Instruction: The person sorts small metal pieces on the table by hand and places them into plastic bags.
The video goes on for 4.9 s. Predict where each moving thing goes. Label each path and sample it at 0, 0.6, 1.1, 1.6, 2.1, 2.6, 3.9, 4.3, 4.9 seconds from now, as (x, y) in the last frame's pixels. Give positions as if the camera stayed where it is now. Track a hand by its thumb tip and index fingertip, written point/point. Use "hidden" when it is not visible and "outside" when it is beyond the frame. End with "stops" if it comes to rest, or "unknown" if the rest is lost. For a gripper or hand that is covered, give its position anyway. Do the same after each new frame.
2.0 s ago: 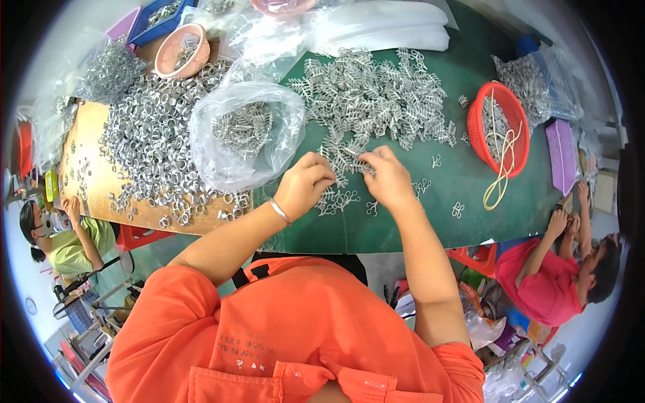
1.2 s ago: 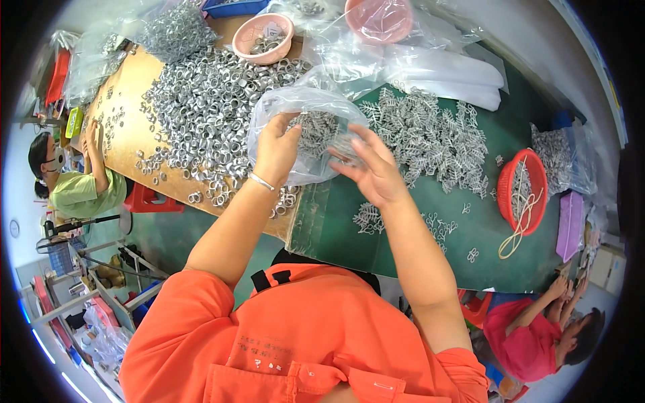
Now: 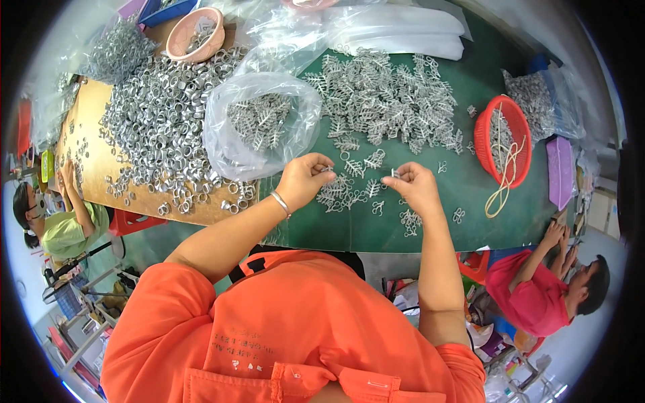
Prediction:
handful of metal leaf pieces: (328, 169) (348, 144) (333, 143) (336, 162) (351, 167) (340, 171) (316, 189) (332, 183) (256, 112)
handful of metal leaf pieces: (395, 174) (398, 174) (398, 175) (407, 167) (414, 178) (402, 183) (390, 195) (357, 189) (340, 147)
left hand: (334, 181)/(330, 168) (343, 150)/(344, 144) (325, 144)/(329, 135) (336, 165)/(345, 151) (351, 171)/(358, 159) (343, 169)/(343, 165) (316, 168)/(332, 162) (332, 184)/(332, 172) (257, 111)/(264, 99)
right hand: (386, 182)/(399, 172) (383, 180)/(387, 172) (404, 171)/(402, 170) (414, 162)/(410, 162) (416, 166)/(415, 165) (405, 178)/(399, 179) (389, 183)/(383, 173) (357, 189)/(358, 183) (333, 137)/(332, 124)

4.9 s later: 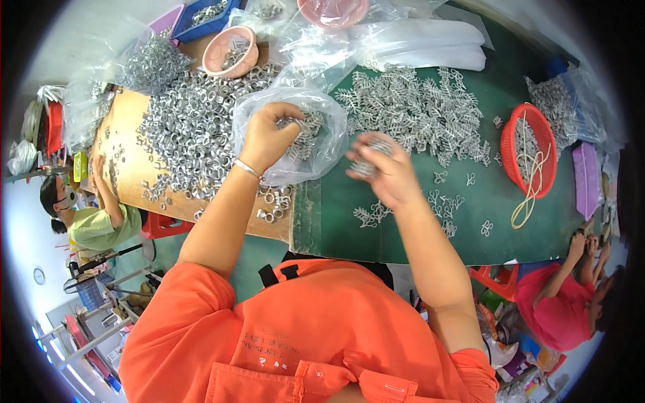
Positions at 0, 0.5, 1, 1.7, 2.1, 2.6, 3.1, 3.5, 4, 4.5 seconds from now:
left hand: (290, 124)/(296, 112) (288, 125)/(292, 103) (366, 185)/(369, 176) (342, 157)/(351, 154) (299, 137)/(303, 124) (368, 210)/(379, 176) (378, 220)/(398, 182) (383, 215)/(396, 191) (380, 216)/(396, 183) (386, 215)/(403, 189)
right hand: (362, 148)/(362, 136) (365, 216)/(368, 206) (409, 187)/(416, 175) (428, 190)/(426, 187) (433, 198)/(431, 192) (445, 223)/(450, 213) (412, 222)/(435, 200) (424, 209)/(432, 198) (444, 195)/(452, 183) (461, 203)/(465, 192)

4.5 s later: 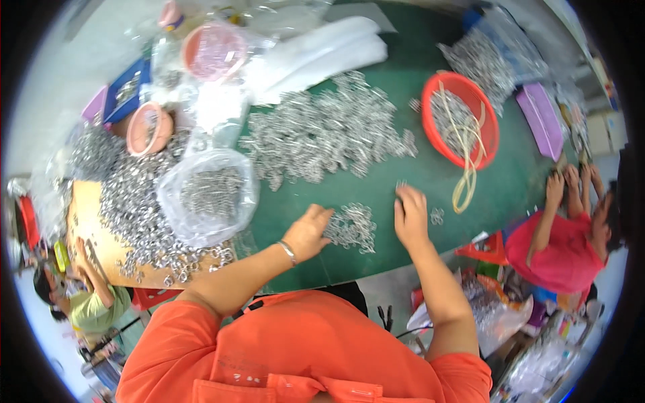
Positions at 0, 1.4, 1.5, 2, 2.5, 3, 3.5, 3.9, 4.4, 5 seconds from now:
small clear plastic bag: (220, 86) (296, 111) (352, 112) (367, 103) (361, 109) (362, 125) (360, 116) (344, 117) (314, 241) (343, 261)
bunch of looped metal pieces: (351, 228) (343, 219) (346, 217) (367, 203) (370, 120) (374, 147) (359, 140) hidden hidden hidden
left hand: (325, 239)/(333, 210) (319, 139)/(306, 120) (322, 178)/(318, 120) (339, 117)/(337, 115) (350, 91)/(360, 76) (349, 147)/(329, 97) (345, 164)/(323, 119) (305, 132)/(301, 118) (274, 192)/(287, 199) (316, 267)/(320, 237)
right hand: (399, 202)/(399, 191) (330, 224)/(331, 215) (334, 221)/(336, 215) (381, 179)/(370, 179) (378, 87)/(371, 80) (356, 220)/(358, 208) (374, 159)/(377, 149) (390, 137)/(384, 134) (360, 256)/(349, 252) (403, 246)/(394, 258)

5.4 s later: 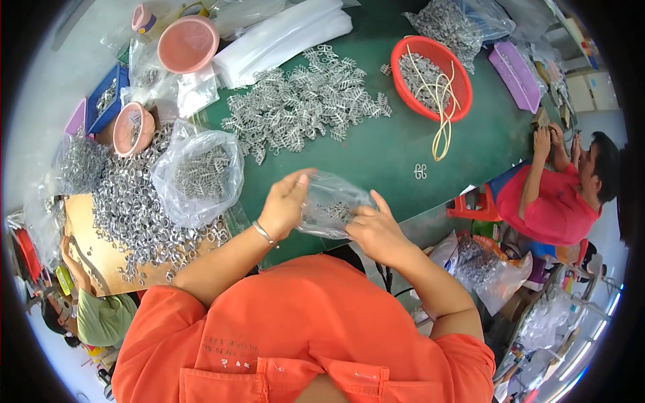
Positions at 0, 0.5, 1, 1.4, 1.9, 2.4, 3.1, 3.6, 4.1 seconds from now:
small clear plastic bag: (333, 207) (337, 223) (335, 218) (392, 216) (420, 186) (418, 185) (427, 183) stops
bunch of looped metal pieces: (338, 212) (337, 219) (336, 211) (399, 204) (420, 186) (419, 190) (419, 184) stops
bunch of metal leaf pieces: hidden hidden hidden hidden hidden hidden hidden (333, 154) (357, 163)
left hand: (304, 174)/(316, 172) (322, 208)/(317, 197) (321, 194)/(314, 200) (381, 203)/(384, 191) (308, 137)/(295, 105) (313, 176)/(306, 148) (285, 201)/(285, 191) (283, 143)/(281, 136) (303, 146)/(302, 141)
right hand: (351, 245)/(352, 230) (417, 180)/(429, 171) (375, 215)/(377, 205) (428, 199)/(431, 193) (464, 182)/(468, 178) (440, 182)/(443, 176) (312, 194)/(313, 181) (337, 156)/(342, 146) (347, 165)/(349, 161)

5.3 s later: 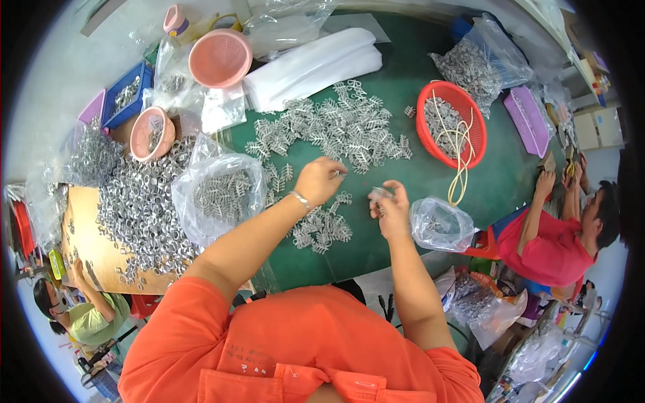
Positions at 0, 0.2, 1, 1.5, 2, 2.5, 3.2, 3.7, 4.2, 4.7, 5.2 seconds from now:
bunch of metal leaf pieces: (337, 172) (342, 166) (313, 206) (336, 198) (316, 199) (323, 193) (318, 188) (313, 198) (314, 195) (317, 218) (314, 205)
bunch of metal leaf pieces: (380, 197) (388, 204) (354, 204) (361, 208) (335, 203) (336, 196) hidden hidden hidden (337, 218) (344, 210)
left hand: (339, 179)/(343, 172) (343, 177)/(345, 170) (324, 189)/(320, 193) (341, 205)/(335, 194) (321, 205)/(317, 197) (320, 195)/(320, 191) (320, 196)/(323, 189) (318, 202)/(318, 195) (317, 202)/(317, 196) (328, 226)/(329, 217) (324, 210)/(326, 213)
right hand: (377, 195)/(379, 185) (394, 195)/(387, 180) (358, 206)/(357, 209) (354, 207)/(358, 206) (331, 203)/(333, 196) (332, 194)/(332, 194) (330, 187)/(331, 184) (328, 203)/(324, 195) (376, 141)/(372, 134) (328, 221)/(332, 213) (337, 216)/(340, 213)

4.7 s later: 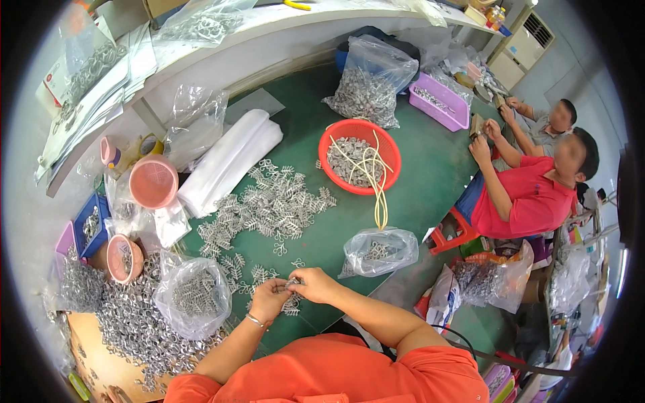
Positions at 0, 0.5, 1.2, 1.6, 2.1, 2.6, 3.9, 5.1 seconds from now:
bunch of metal leaf pieces: (280, 288) (273, 279) (267, 272) (274, 282) (273, 278) (271, 290) (271, 285) (286, 309)
bunch of metal leaf pieces: (295, 282) (298, 273) (298, 276) (305, 270) (296, 269) (297, 271) (315, 280) (318, 286)
left hand: (291, 291)/(290, 284) (282, 280)/(285, 281) (269, 271)/(270, 270) (279, 280)/(279, 273) (282, 281)/(280, 276) (273, 272)/(277, 274) (280, 283)/(279, 279) (294, 284)/(302, 298)
right hand: (289, 288)/(291, 279) (294, 280)/(297, 277) (290, 283)/(284, 270) (297, 274)/(293, 269) (289, 271)/(287, 268) (289, 270)/(288, 267) (303, 282)/(296, 278) (312, 287)/(307, 284)

